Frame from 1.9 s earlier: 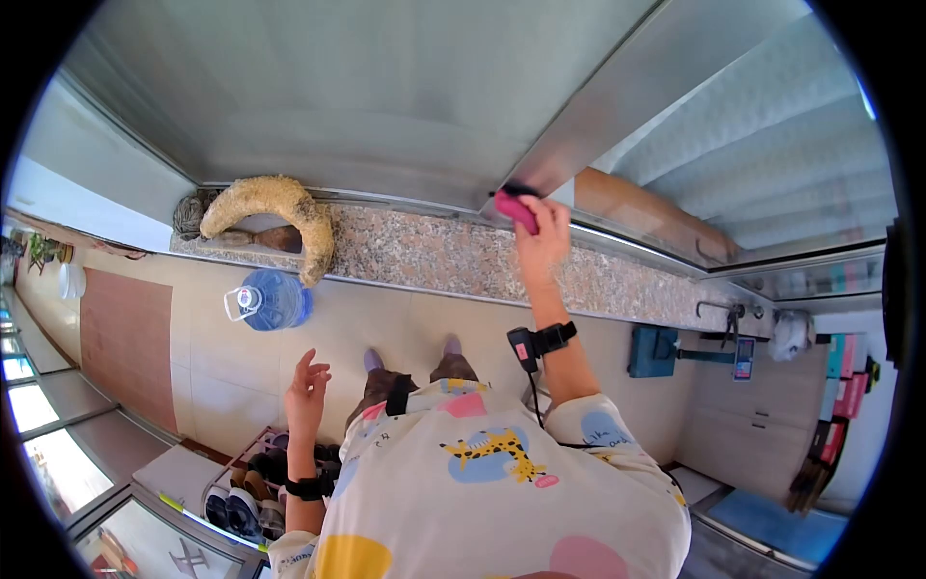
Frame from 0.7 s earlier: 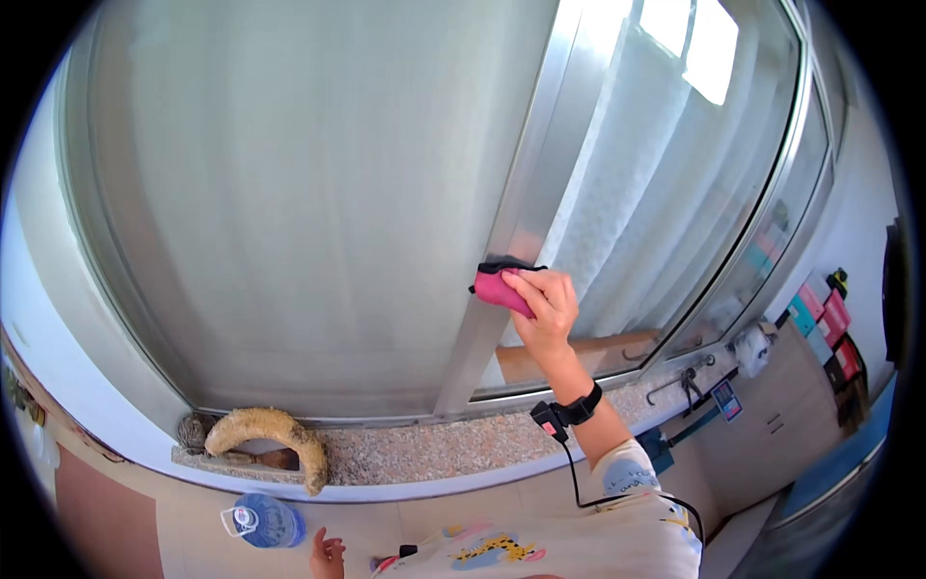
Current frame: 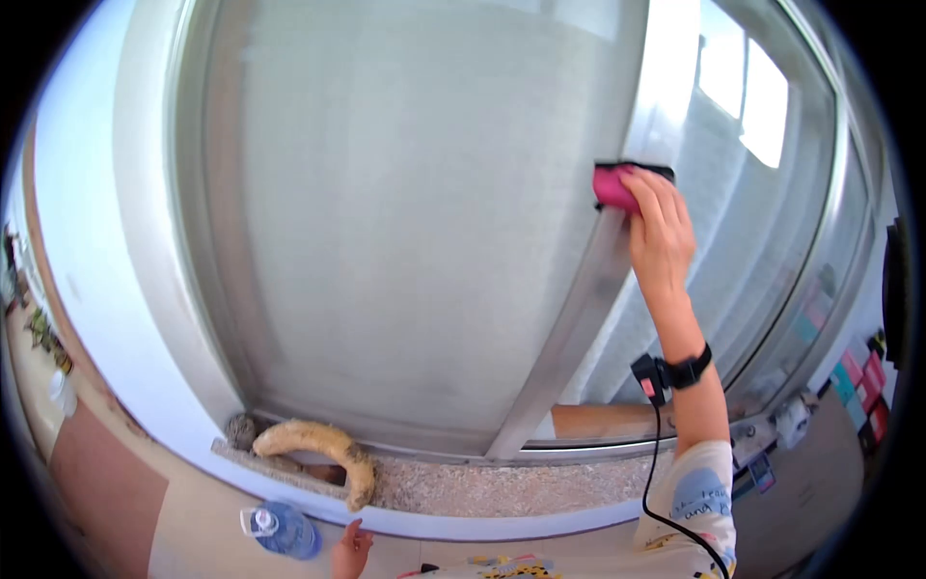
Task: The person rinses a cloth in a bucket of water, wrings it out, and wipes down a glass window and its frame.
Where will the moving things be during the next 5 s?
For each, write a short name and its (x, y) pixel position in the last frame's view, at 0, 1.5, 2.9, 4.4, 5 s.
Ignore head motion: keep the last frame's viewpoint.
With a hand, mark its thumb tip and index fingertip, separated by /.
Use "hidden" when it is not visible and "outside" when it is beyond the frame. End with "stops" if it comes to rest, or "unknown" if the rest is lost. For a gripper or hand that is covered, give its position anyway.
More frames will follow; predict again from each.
pink cloth with black trim: (622, 185) outside (689, 32) hidden (681, 46)
left hand: (367, 525)/(359, 507) (387, 496)/(378, 473) (584, 393)/(599, 363) (663, 295)/(685, 261) (630, 371)/(653, 348)
right hand: (663, 228)/(652, 199) outside (667, 39)/(693, 6) outside (655, 60)/(685, 30)

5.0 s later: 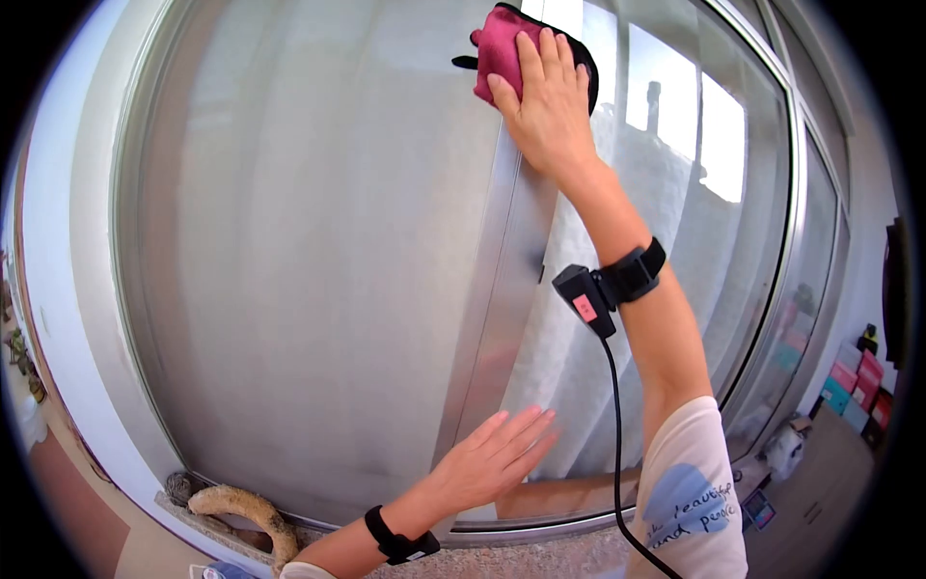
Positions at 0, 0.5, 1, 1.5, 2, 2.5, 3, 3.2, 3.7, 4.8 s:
pink cloth with black trim: (521, 58) (524, 396) (567, 330) (490, 496) (348, 509) (520, 530) (438, 510) (404, 509) (434, 514) (418, 528)
left hand: (530, 455)/(552, 427) (444, 555)/(443, 526) outside/(372, 567) (314, 523)/(324, 505) (285, 534)/(293, 515) (303, 567)/(307, 546) outside/(266, 565) unknown
right hand: (491, 85)/(524, 37) (528, 407)/(532, 364) (536, 367)/(562, 324) (482, 517)/(480, 494) (355, 496)/(358, 500) (523, 520)/(523, 518) (445, 524)/(444, 504) (413, 526)/(406, 505) (454, 533)/(444, 513) (419, 545)/(411, 525)

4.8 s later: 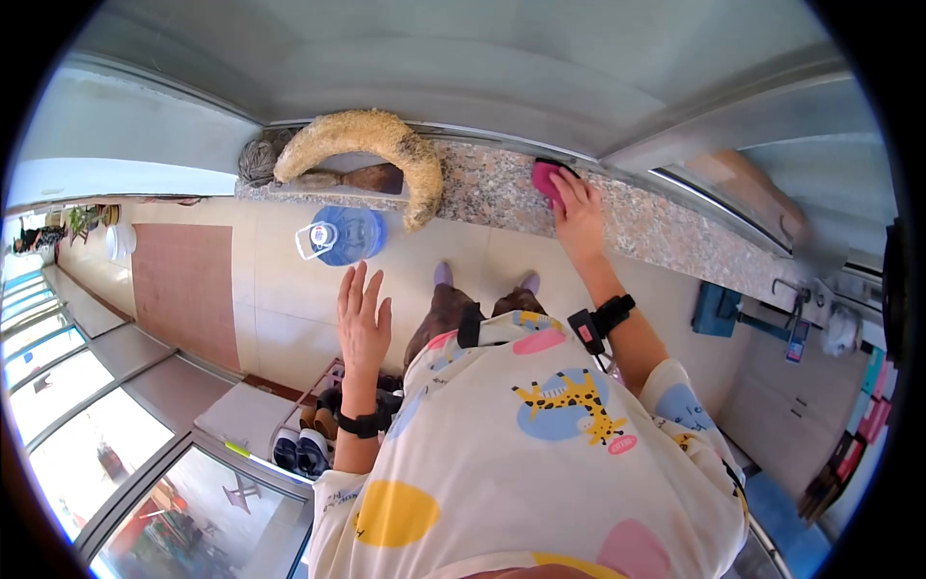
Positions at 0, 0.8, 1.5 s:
pink cloth with black trim: (551, 179) (667, 222) (609, 231)
left hand: (384, 300)/(380, 273) (412, 279)/(408, 248) (421, 245)/(403, 219)
right hand: (548, 202)/(543, 176) (639, 228)/(656, 213) (608, 256)/(614, 230)

